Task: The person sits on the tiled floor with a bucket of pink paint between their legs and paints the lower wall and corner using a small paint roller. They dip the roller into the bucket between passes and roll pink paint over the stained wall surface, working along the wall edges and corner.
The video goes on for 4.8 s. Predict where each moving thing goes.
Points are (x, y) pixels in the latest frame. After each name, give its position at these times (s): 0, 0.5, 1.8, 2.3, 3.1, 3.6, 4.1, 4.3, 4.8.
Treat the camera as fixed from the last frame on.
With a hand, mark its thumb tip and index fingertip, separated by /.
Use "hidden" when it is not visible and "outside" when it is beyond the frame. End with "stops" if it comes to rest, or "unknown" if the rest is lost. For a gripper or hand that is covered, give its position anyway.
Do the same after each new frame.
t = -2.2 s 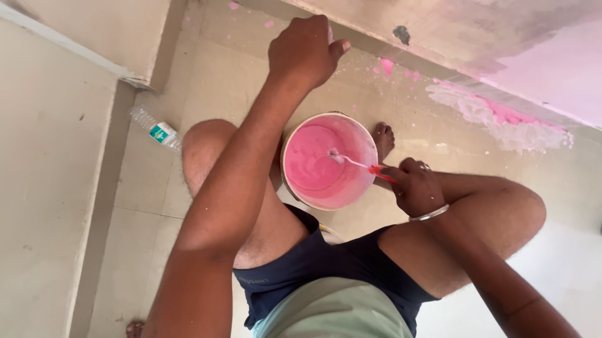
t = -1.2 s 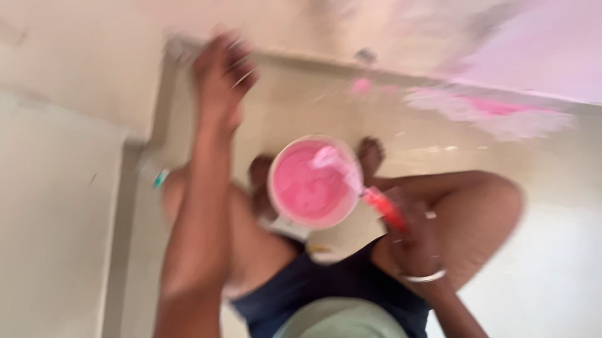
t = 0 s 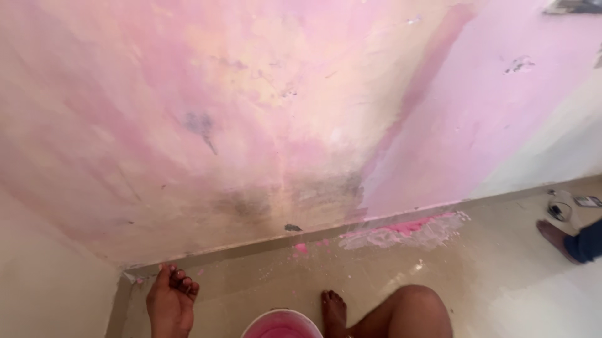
small paint roller with red handle: hidden (344, 200) (372, 156) (416, 63) (355, 170) (427, 62) (395, 126) (371, 166) (403, 109)
left hand: (162, 265)/(174, 270) (179, 259)/(187, 263) (194, 256)/(198, 260) (200, 250)/(205, 255) (185, 256)/(191, 259) (190, 252)/(195, 256) (195, 254)/(200, 259) (185, 261)/(192, 266) (182, 262)/(188, 267)
right hand: (319, 296)/(311, 302) (372, 225)/(365, 230) (370, 183)/(379, 172) (411, 99)/(424, 84) (353, 194)/(363, 183) (412, 96)/(427, 83) (387, 156)/(398, 146) (365, 190)/(376, 180) (394, 144)/(408, 133)

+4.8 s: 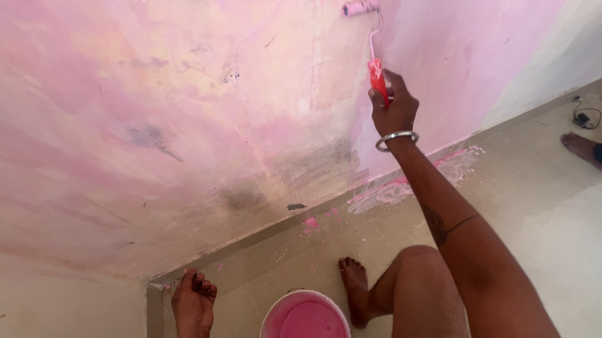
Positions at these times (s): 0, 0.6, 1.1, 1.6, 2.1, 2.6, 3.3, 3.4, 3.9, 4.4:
small paint roller with red handle: (373, 52) (375, 76) (365, 114) (354, 127) (337, 107) (341, 35) (341, 122) (340, 123) (345, 126) (332, 131)
left hand: (187, 270)/(194, 272) (183, 273)/(189, 277) (186, 272)/(194, 277) (197, 267)/(203, 271) (199, 266)/(206, 268) (195, 265)/(202, 268) (190, 274)/(196, 277) (190, 273)/(196, 276) (184, 276)/(190, 280) (189, 273)/(195, 279)
right hand: (372, 96)/(386, 79) (371, 116)/(383, 101) (362, 148)/(373, 134) (367, 162)/(370, 138) (341, 144)/(350, 119) (343, 66)/(352, 31) (351, 160)/(354, 138) (351, 159)/(354, 138) (359, 152)/(356, 136) (346, 164)/(345, 142)

